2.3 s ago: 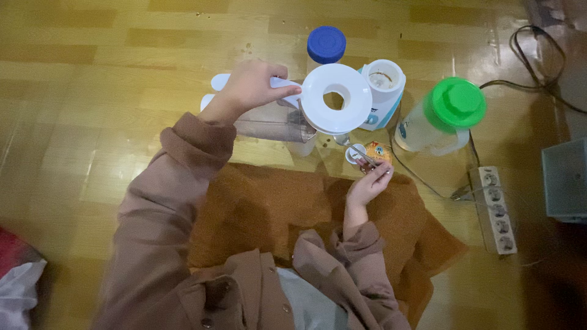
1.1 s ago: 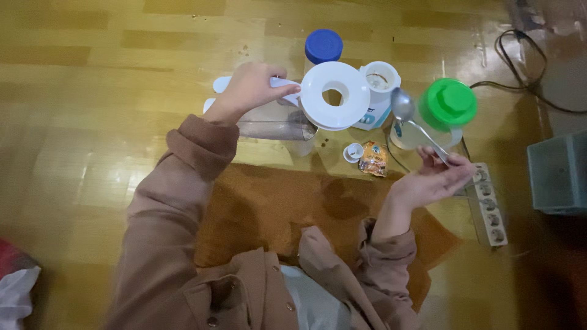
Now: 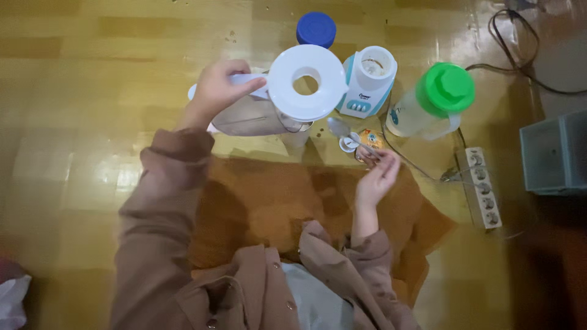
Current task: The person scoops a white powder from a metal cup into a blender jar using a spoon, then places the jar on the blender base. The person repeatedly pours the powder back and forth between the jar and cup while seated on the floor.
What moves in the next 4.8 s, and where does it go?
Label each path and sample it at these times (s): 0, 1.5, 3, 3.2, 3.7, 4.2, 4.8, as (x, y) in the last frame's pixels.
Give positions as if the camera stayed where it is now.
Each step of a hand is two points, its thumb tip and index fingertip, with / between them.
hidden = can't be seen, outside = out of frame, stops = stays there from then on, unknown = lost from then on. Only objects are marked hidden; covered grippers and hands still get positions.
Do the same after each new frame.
clear blender jar with white hinged lid and handle: (268, 104) (231, 108) (235, 109) (236, 109) (232, 104) (235, 105) (230, 105)
metal spoon: (359, 142) (315, 141) hidden hidden (299, 131) (305, 127) (310, 128)
small round white lid cap: (349, 142) (351, 151) (243, 104) (234, 101) (219, 110) (207, 118) (195, 122)
left hand: (260, 84)/(248, 79) (205, 128)/(193, 125) (220, 132)/(206, 128) (222, 131)/(210, 127) (203, 128)/(198, 125) (200, 131)/(195, 128) (192, 129)/(192, 129)
right hand: (389, 158)/(378, 153) (344, 151)/(359, 138) (229, 102)/(257, 66) (224, 103)/(250, 64) (296, 136)/(310, 129) (312, 119)/(312, 122) (328, 114)/(327, 113)

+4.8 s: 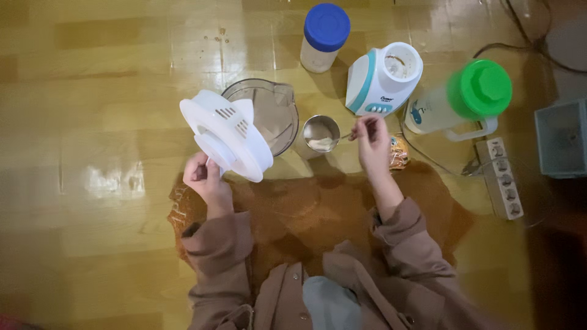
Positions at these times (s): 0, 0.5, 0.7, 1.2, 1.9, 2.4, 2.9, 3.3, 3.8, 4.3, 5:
clear blender jar with white hinged lid and handle: (250, 124) (254, 125) (256, 126) (260, 125) (273, 135) (300, 131) (312, 132) (316, 131) (320, 132) (325, 132) (327, 132)
metal spoon: (340, 138) (334, 147) (338, 144) (338, 146) (353, 140) (353, 144) stops
small round white lid cap: (216, 149) (217, 150) (219, 149) (227, 143) (262, 109) (322, 92) (353, 95) (361, 93) (371, 94) (381, 102) (382, 102)
left hand: (213, 158)/(212, 157) (215, 157)/(213, 153) (216, 156)/(215, 153) (220, 153)/(217, 149) (235, 133)/(233, 129) (283, 111)/(272, 114) (312, 106)/(293, 109) (319, 105)/(298, 105) (327, 104)/(303, 102) (337, 106)/(312, 101) (338, 106)/(313, 103)
right hand: (361, 124)/(359, 122) (351, 162)/(343, 152) (350, 160)/(344, 152) (356, 159)/(355, 156) (389, 151)/(381, 148) (376, 163)/(370, 157) (369, 164)/(363, 159) stops

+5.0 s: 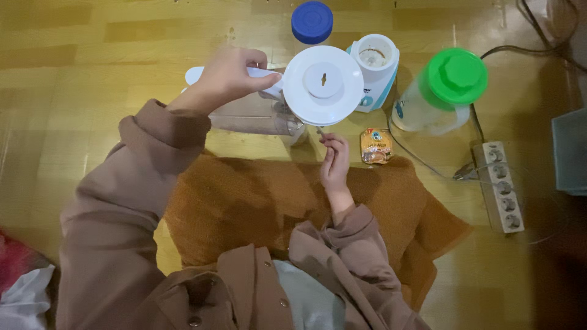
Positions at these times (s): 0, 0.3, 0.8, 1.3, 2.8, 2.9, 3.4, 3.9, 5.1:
small round white lid cap: (324, 80) (325, 80) (326, 81) (326, 82) (329, 85) stops
left hand: (275, 80)/(258, 78) (277, 80)/(260, 76) (277, 80)/(260, 76) (280, 80)/(264, 74) (283, 82)/(268, 73) (283, 81)/(268, 72) (286, 81)/(271, 70) (283, 80)/(267, 72) (295, 85)/(266, 80)
right hand: (329, 147)/(326, 142) (331, 146)/(326, 142) (329, 146)/(326, 142) (330, 146)/(326, 142) (330, 145)/(326, 141) (329, 145)/(326, 141) (329, 146)/(326, 141) (333, 134)/(329, 126) (331, 135)/(328, 125)

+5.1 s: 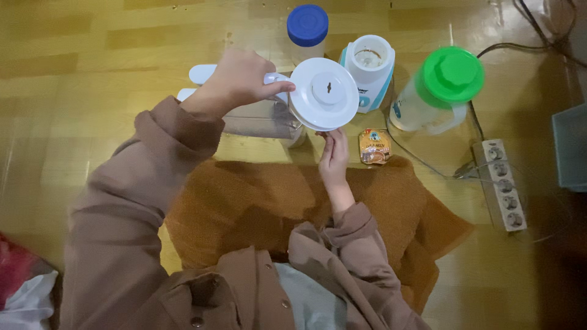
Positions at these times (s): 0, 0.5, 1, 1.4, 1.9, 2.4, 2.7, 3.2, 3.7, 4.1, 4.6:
clear blender jar with white hinged lid and handle: (273, 109) (275, 109) (276, 109) (274, 109) (245, 102) (216, 140) (194, 152) (188, 160) (190, 138) (206, 122) (236, 100)
metal spoon: hidden hidden hidden hidden (333, 119) (243, 128) (214, 114) (210, 137) hidden hidden hidden
small round white lid cap: (328, 88) (332, 90) (333, 91) (330, 90) (227, 69) (150, 161) (140, 204) (129, 207) (147, 152) (188, 135) (268, 77)
left hand: (292, 88)/(264, 84) (297, 89)/(266, 82) (297, 90)/(267, 82) (294, 88)/(266, 80) (204, 95)/(211, 94) (162, 137)/(174, 138) (133, 157)/(153, 135) (117, 159)/(135, 128) (120, 122)/(133, 100) (139, 109)/(146, 91) (209, 78)/(204, 72)
right hand: (330, 137)/(326, 127) (330, 139)/(328, 129) (331, 139)/(328, 129) (329, 138)/(325, 128) (369, 139)/(359, 131) (275, 149)/(259, 133) (246, 141)/(215, 119) (249, 166)/(218, 146) (255, 143)/(238, 132) (254, 127)/(250, 108) (300, 122)/(296, 106)

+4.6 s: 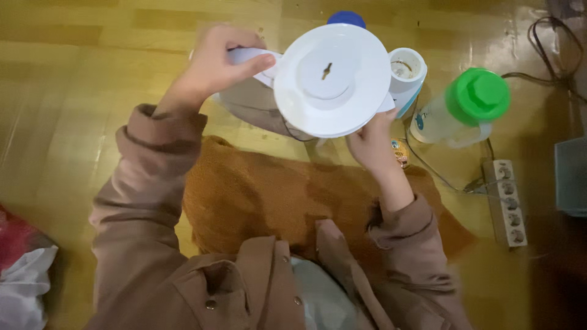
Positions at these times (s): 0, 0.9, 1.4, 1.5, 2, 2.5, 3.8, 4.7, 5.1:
clear blender jar with white hinged lid and handle: (289, 90) (316, 89) (316, 96) (316, 96) (315, 98) (315, 98) (270, 61) (274, 60) (309, 52)
metal spoon: hidden hidden hidden hidden hidden hidden (314, 76) (331, 70) (343, 88)
small round white lid cap: (327, 72) (382, 81) (384, 94) (386, 94) (383, 94) (381, 94) (255, 35) (271, 56) (319, 55)
left hand: (270, 63)/(261, 57) (342, 71)/(326, 61) (349, 80)/(329, 70) (352, 80)/(333, 70) (356, 87)/(324, 73) (354, 86)/(325, 73) (239, 68)/(243, 74) (276, 88)/(270, 83) (302, 89)/(297, 88)
right hand: (343, 120)/(343, 104) (363, 126)/(360, 120) (359, 130)/(358, 123) (360, 129)/(358, 122) (360, 129)/(357, 123) (358, 130)/(356, 124) (336, 89)/(327, 91) (359, 90)/(350, 88) (370, 123)/(361, 117)

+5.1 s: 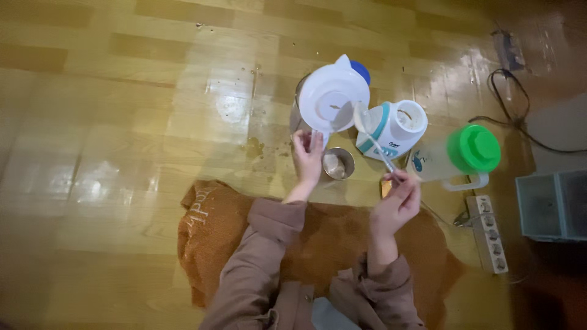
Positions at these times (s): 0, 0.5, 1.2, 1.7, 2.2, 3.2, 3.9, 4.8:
clear blender jar with white hinged lid and handle: (324, 104) (324, 104) (325, 105) (320, 107) (321, 107) (328, 85) (408, 165) (377, 163)
metal spoon: (378, 147) (317, 169) (305, 148) (300, 143) (301, 145) (238, 128) (312, 158) hidden
small round white lid cap: (334, 106) (330, 120) (331, 118) (322, 95) (324, 96) (368, 44) (388, 130) (330, 146)
left hand: (318, 137)/(308, 134) (318, 138)/(310, 133) (302, 150)/(303, 137) (309, 151)/(316, 158) (307, 152)/(317, 150) (248, 137)/(264, 148) (299, 165)/(304, 174) (304, 171)/(305, 180)
right hand: (409, 182)/(396, 174) (352, 203)/(340, 196) (327, 173)/(319, 169) (316, 170)/(319, 160) (318, 130)/(312, 144) (376, 102)/(358, 100) (433, 153)/(439, 171) (375, 148)/(398, 162)

